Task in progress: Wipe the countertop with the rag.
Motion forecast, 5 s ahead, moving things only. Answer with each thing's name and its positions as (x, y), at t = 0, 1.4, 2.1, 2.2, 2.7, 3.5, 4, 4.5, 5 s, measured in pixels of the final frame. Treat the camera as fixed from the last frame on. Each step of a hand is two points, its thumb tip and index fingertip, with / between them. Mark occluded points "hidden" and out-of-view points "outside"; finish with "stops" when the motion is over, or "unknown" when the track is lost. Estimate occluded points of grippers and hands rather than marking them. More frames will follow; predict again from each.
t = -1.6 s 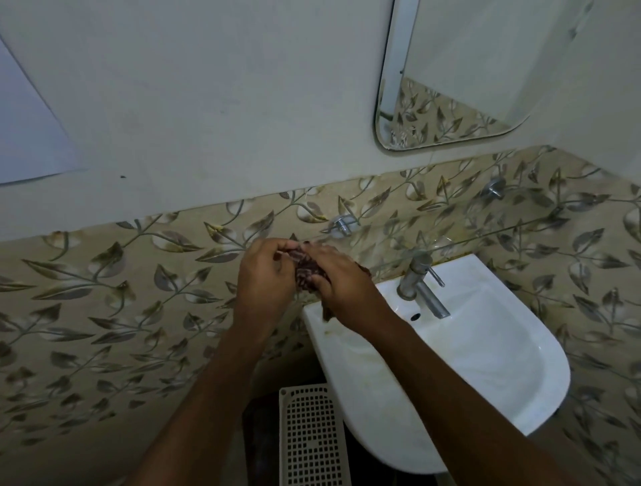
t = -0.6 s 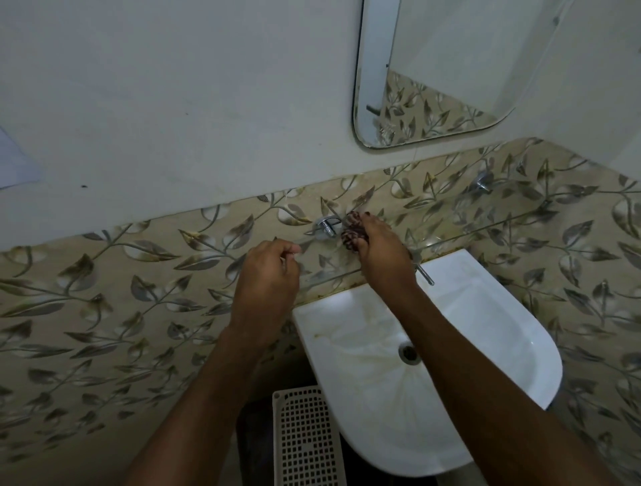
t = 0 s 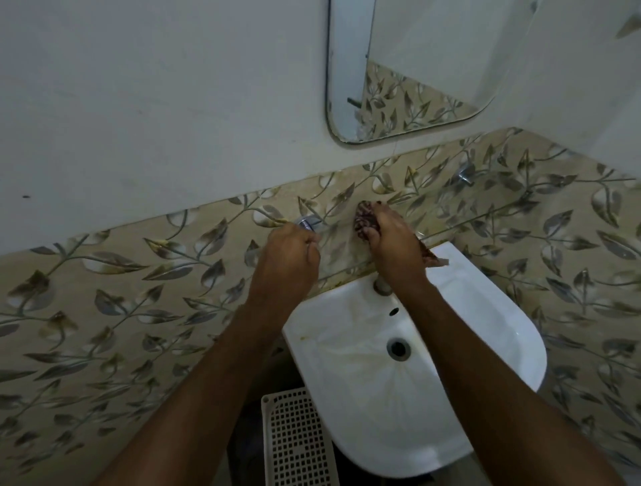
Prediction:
brown striped rag: (367, 221) (386, 218) (405, 204) (446, 202) (423, 195) (424, 204) (444, 193) (490, 174) (474, 174)
left hand: (309, 243)/(314, 240) (347, 222)/(353, 217) (388, 213)/(390, 211) (386, 215)/(388, 208) (391, 206)/(396, 192) (416, 219)/(423, 198) (444, 207)/(450, 202) (448, 208)/(458, 189) (433, 210)/(433, 194)
right hand: (369, 227)/(378, 202) (388, 218)/(405, 195) (417, 210)/(423, 187) (452, 211)/(471, 189) (428, 201)/(434, 182) (424, 211)/(436, 191) (443, 202)/(450, 188) (496, 186)/(506, 181) (475, 179)/(486, 170)

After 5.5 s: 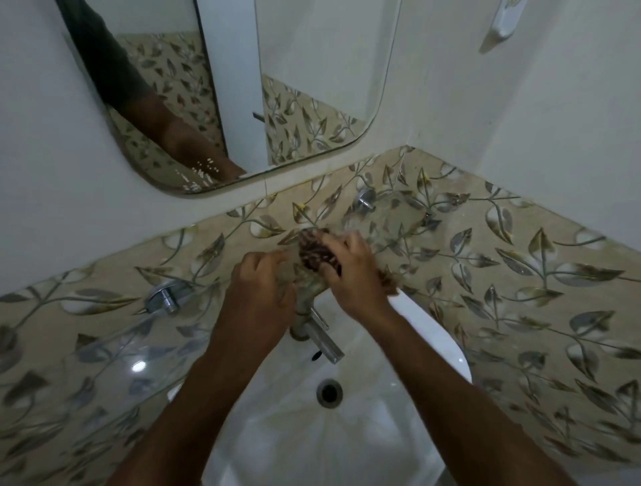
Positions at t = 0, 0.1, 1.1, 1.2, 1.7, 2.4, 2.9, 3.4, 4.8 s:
brown striped rag: (317, 253) (294, 274) (69, 397) (76, 417) (86, 462) (106, 370) (143, 386) (179, 411) (186, 356)
left hand: (287, 285)/(284, 255) (274, 287)/(275, 259) (55, 440)/(45, 405) (43, 454)/(29, 418) (50, 471)/(11, 447) (77, 418)/(87, 412) (73, 396)/(69, 379) (70, 383)/(71, 364) (97, 388)/(91, 364)
right hand: (322, 263)/(321, 233) (302, 282)/(300, 249) (76, 410)/(71, 357) (87, 426)/(75, 373) (105, 451)/(88, 413) (119, 367)/(75, 373) (152, 384)/(128, 371) (171, 438)/(168, 397) (206, 339)/(178, 324)

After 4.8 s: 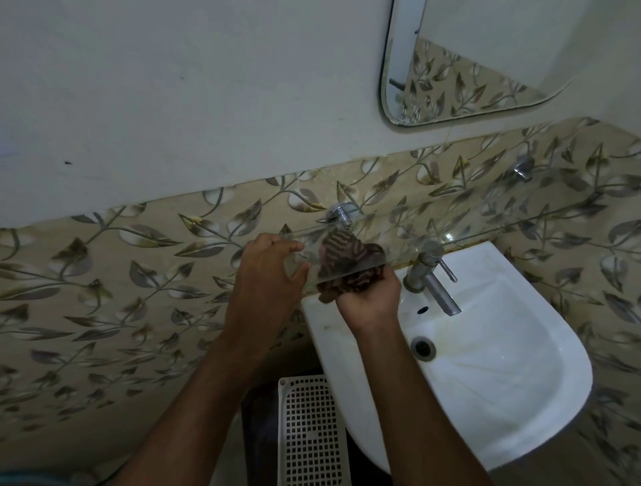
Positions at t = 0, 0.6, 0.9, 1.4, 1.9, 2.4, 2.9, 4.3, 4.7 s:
brown striped rag: (349, 263) (359, 276) (409, 248) (430, 235) (439, 234) (444, 232) (470, 244) (543, 226) (543, 202)
left hand: (304, 260)/(300, 243) (355, 250)/(352, 239) (371, 254)/(367, 231) (400, 256)/(400, 231) (425, 248)/(422, 229) (451, 243)/(444, 222) (467, 238)/(467, 219) (551, 204)/(550, 197) (539, 215)/(538, 198)
right hand: (367, 254)/(347, 237) (368, 259)/(343, 246) (433, 236)/(412, 220) (449, 231)/(429, 214) (454, 229)/(439, 210) (456, 231)/(439, 214) (483, 233)/(463, 216) (555, 219)/(537, 199) (554, 203)/(542, 186)

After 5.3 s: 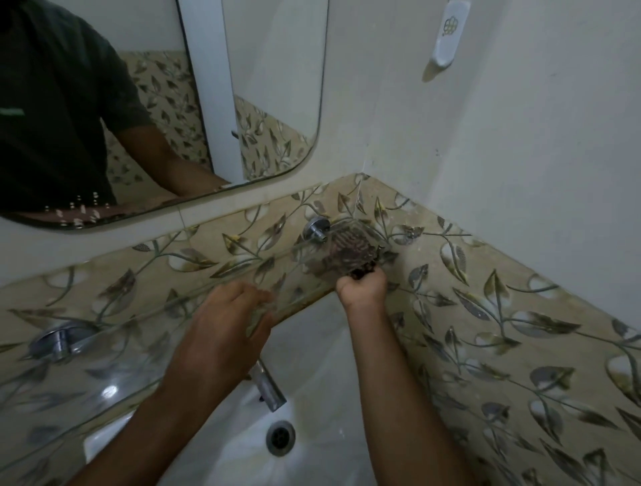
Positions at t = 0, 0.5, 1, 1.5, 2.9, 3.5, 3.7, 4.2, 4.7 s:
brown striped rag: (351, 251) (229, 318) (118, 405) (57, 432) outside outside outside outside outside
left hand: (265, 318)/(268, 304) (171, 357)/(178, 347) outside outside outside outside outside outside outside
right hand: (366, 265)/(356, 249) (245, 308)/(223, 299) (151, 386)/(117, 377) (85, 411)/(46, 405) outside outside outside outside outside

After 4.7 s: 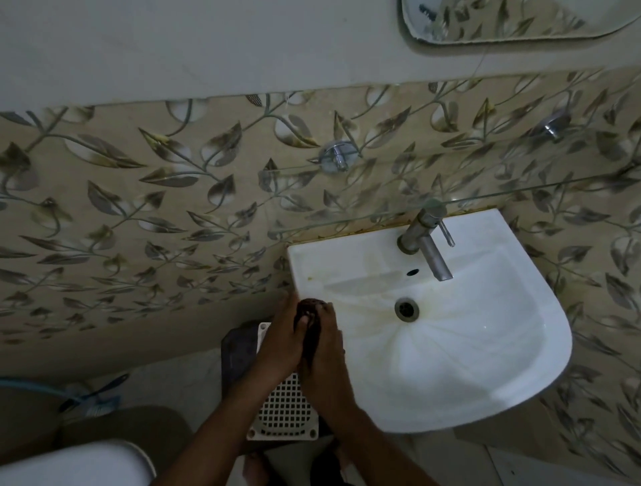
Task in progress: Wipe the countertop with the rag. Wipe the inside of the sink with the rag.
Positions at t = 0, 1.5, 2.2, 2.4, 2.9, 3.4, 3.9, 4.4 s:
brown striped rag: (309, 323) (354, 245) (298, 276) (308, 341) (314, 347) (355, 378) (470, 386) (489, 378)
left hand: (305, 315)/(297, 291) (299, 314)/(303, 289) (290, 326)/(284, 298) (289, 349)/(295, 323) (290, 380)/(303, 352) (382, 430)/(380, 400) (415, 423)/(436, 413) (464, 408)/(477, 391)
right hand: (299, 342)/(318, 306) (354, 251)/(376, 232) (301, 291)/(309, 264) (312, 359)/(319, 322) (316, 364)/(330, 330) (348, 412)/(360, 379) (483, 397)/(505, 376) (500, 392)/(521, 371)

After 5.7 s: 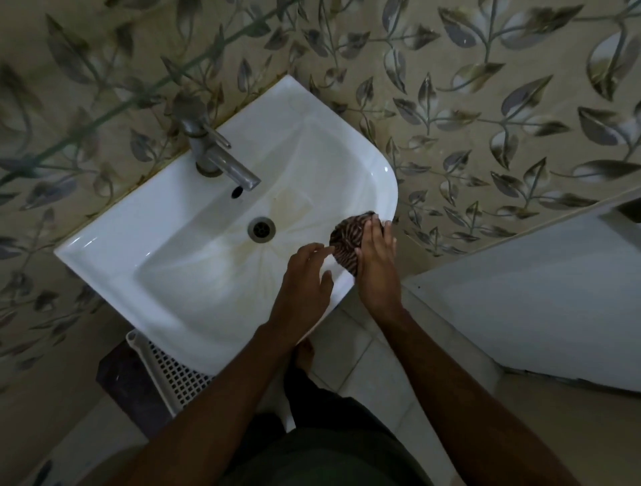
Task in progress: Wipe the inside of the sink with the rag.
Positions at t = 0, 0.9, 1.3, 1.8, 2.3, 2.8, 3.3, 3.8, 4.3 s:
brown striped rag: (353, 240) (358, 229) (375, 179) (358, 158) (327, 138) (290, 114) (254, 125) (268, 124) (256, 140)
left hand: (325, 272)/(329, 249) (334, 252)/(333, 227) (335, 233)/(333, 205) (332, 220)/(328, 192) (317, 181)/(305, 155) (307, 184)/(294, 164) (281, 198)/(276, 189) (278, 203)/(269, 191) (240, 214)/(231, 197)
right hand: (361, 248)/(372, 223) (371, 233)/(382, 208) (387, 196)/(390, 161) (360, 168)/(377, 144) (345, 144)/(337, 118) (282, 132)/(270, 100) (245, 165)/(235, 139) (274, 140)/(264, 117) (256, 179)/(242, 149)

